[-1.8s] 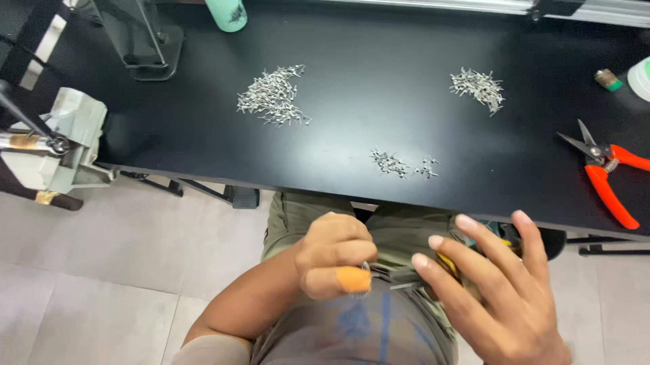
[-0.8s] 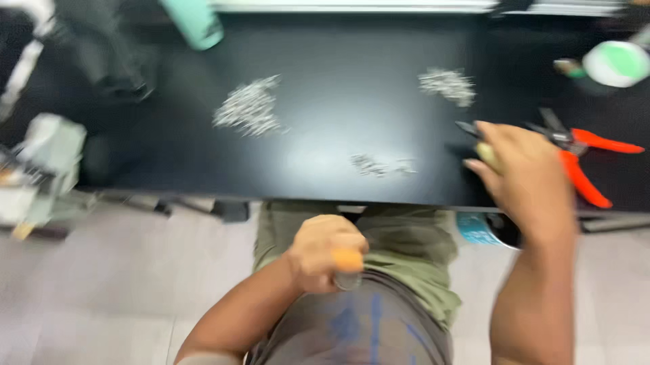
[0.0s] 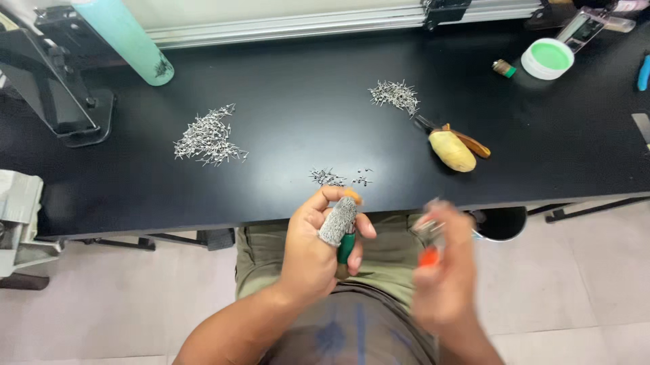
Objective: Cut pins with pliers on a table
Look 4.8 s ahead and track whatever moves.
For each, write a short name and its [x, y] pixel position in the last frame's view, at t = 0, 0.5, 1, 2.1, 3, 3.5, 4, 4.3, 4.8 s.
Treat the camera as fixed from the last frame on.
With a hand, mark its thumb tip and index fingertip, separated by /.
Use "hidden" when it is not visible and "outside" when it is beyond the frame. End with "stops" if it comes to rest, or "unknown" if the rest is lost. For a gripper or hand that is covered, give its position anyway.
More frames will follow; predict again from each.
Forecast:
pliers with padded yellow handle: [451, 145] [451, 145] [451, 145] [451, 145] [444, 135] [372, 161] [398, 200] [389, 225] [349, 252]
red-handled snips: [431, 243] [367, 261] [369, 260] [376, 264] [527, 139] stops
green-handled pin holder: [346, 246] [341, 252] [340, 250] [341, 247] [224, 178] [291, 211] [292, 218] [293, 222] [295, 229]
left hand: [353, 204]/[353, 207] [347, 210]/[343, 226] [341, 206]/[341, 223] [345, 207]/[346, 218] [244, 168]/[232, 147] [313, 207]/[308, 183] [331, 240]/[345, 221] [333, 249]/[347, 233] [320, 222]/[325, 209]
right hand: [429, 256]/[429, 210] [358, 284]/[377, 231] [363, 280]/[373, 233] [371, 274]/[378, 229] [431, 155]/[434, 115] [369, 175]/[365, 157] [370, 212]/[384, 193] [359, 236]/[373, 217] [336, 263]/[340, 226]

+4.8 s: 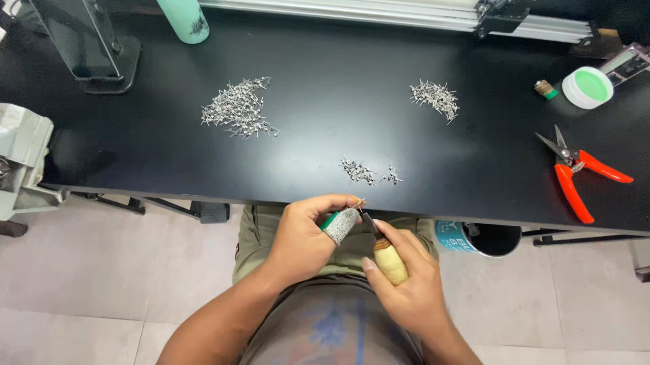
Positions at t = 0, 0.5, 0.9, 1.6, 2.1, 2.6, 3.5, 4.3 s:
pliers with padded yellow handle: [385, 252] [381, 251] [380, 248] [381, 250] [381, 252] [378, 253] [380, 269] [419, 154]
left hand: [356, 217]/[362, 205] [354, 221]/[362, 207] [349, 210]/[353, 198] [337, 218]/[359, 203] [329, 214]/[356, 204] [356, 217]/[366, 213] [347, 220]/[361, 213] [281, 178]/[289, 151]
right hand: [367, 261]/[376, 224] [364, 259]/[369, 223] [365, 255]/[369, 219] [368, 257]/[372, 222] [368, 259]/[372, 222] [366, 257]/[372, 223] [367, 283]/[365, 247] [412, 172]/[408, 153]

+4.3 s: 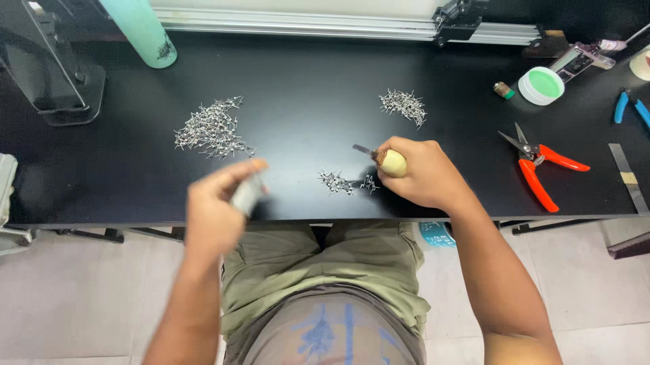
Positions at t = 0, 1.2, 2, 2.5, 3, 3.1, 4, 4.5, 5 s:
pliers with padded yellow handle: [388, 161] [387, 162] [389, 166] [434, 140] [436, 136] [435, 136] [375, 246] [371, 251] [370, 253]
green-handled pin holder: hidden [310, 199] [327, 105] [346, 125] [366, 144] [370, 142] [318, 216] [317, 223] [316, 227]
left hand: [257, 196]/[263, 169] [322, 193]/[333, 176] [330, 108]/[347, 88] [360, 125]/[377, 110] [373, 137]/[392, 133] [369, 138]/[391, 131] [345, 214]/[353, 196] [346, 220]/[351, 203] [344, 226]/[350, 211]
right hand: [384, 179]/[379, 161] [362, 181]/[366, 165] [364, 177]/[366, 164] [393, 143]/[412, 127] [394, 139]/[413, 123] [394, 140]/[413, 124] [355, 256]/[363, 220] [358, 259]/[359, 223] [356, 261]/[358, 227]

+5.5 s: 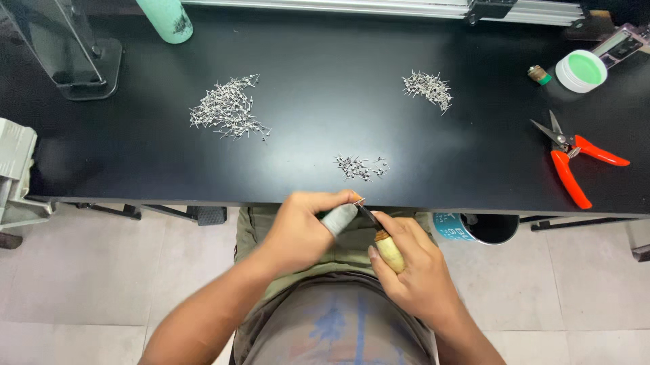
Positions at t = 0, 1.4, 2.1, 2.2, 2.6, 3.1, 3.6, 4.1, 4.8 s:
pliers with padded yellow handle: [386, 245] [382, 255] [384, 259] [384, 255] [391, 250] [386, 251] [383, 252] [400, 282] [395, 269]
green-handled pin holder: hidden hidden [330, 228] [330, 226] [330, 227] [329, 228] [329, 228] [333, 293] [333, 285]
left hand: [356, 208]/[365, 205] [331, 227]/[359, 209] [348, 234]/[365, 218] [339, 234]/[365, 218] [324, 232]/[355, 213] [354, 218]/[352, 208] [352, 215]/[353, 215] [330, 303]/[328, 304] [328, 293]/[326, 296]
right hand: [375, 249]/[376, 214] [370, 265]/[373, 230] [369, 268]/[371, 235] [372, 264]/[373, 232] [376, 261]/[376, 226] [374, 260]/[373, 225] [378, 259]/[374, 226] [399, 295]/[385, 279] [390, 278]/[376, 263]

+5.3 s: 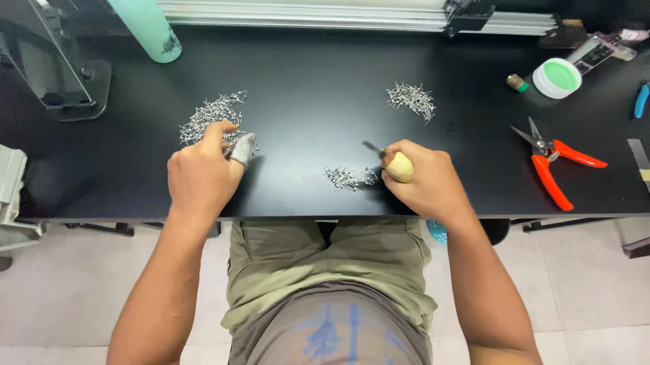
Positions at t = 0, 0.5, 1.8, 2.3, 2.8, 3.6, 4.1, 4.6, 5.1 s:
pliers with padded yellow handle: [395, 163] [395, 149] [371, 257] [370, 258] [367, 259] [368, 263] [370, 263] [372, 263] [376, 262]
green-handled pin holder: [306, 243] [295, 201] [316, 231] hidden hidden [309, 229] [312, 237] stops
left hand: [239, 142]/[231, 131] [307, 199]/[313, 172] [341, 229]/[348, 214] [325, 236]/[344, 212] [325, 234]/[343, 221] [331, 228]/[342, 216] [327, 239]/[348, 222] [335, 236]/[349, 222] [330, 237]/[341, 218]
right hand: [384, 177]/[385, 157] [376, 164]/[381, 141] [357, 265]/[359, 230] [358, 267]/[360, 231] [355, 266]/[356, 232] [356, 272]/[355, 236] [357, 272]/[356, 241] [359, 272]/[358, 238] [362, 273]/[361, 239]

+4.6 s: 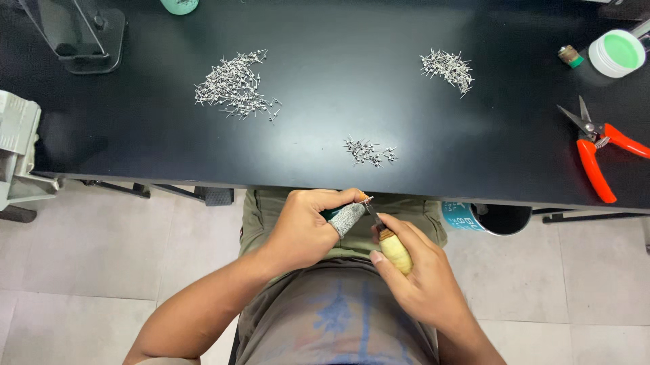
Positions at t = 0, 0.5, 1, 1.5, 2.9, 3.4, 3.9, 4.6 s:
pliers with padded yellow handle: [391, 244] [396, 243] [399, 243] [395, 245] [408, 275] [430, 261] [465, 147] [485, 144]
red-handled snips: [597, 139] [597, 139] [597, 139] [597, 139] [597, 139] [597, 139] [597, 139] [593, 156]
green-handled pin holder: [329, 213] [329, 212] [336, 221] [343, 231] [346, 275] [345, 272] [355, 244] [365, 215]
left hand: [354, 213]/[369, 199] [348, 214]/[362, 195] [331, 228]/[361, 205] [356, 205]/[360, 204] [343, 285]/[341, 284] [338, 276]/[331, 281] [366, 218]/[372, 186] [385, 179]/[385, 182]
right hand: [376, 253]/[377, 218] [379, 254]/[381, 218] [380, 253]/[381, 216] [378, 254]/[378, 216] [406, 283]/[386, 264] [426, 266]/[411, 247] [446, 156]/[460, 118] [569, 161]/[594, 132]

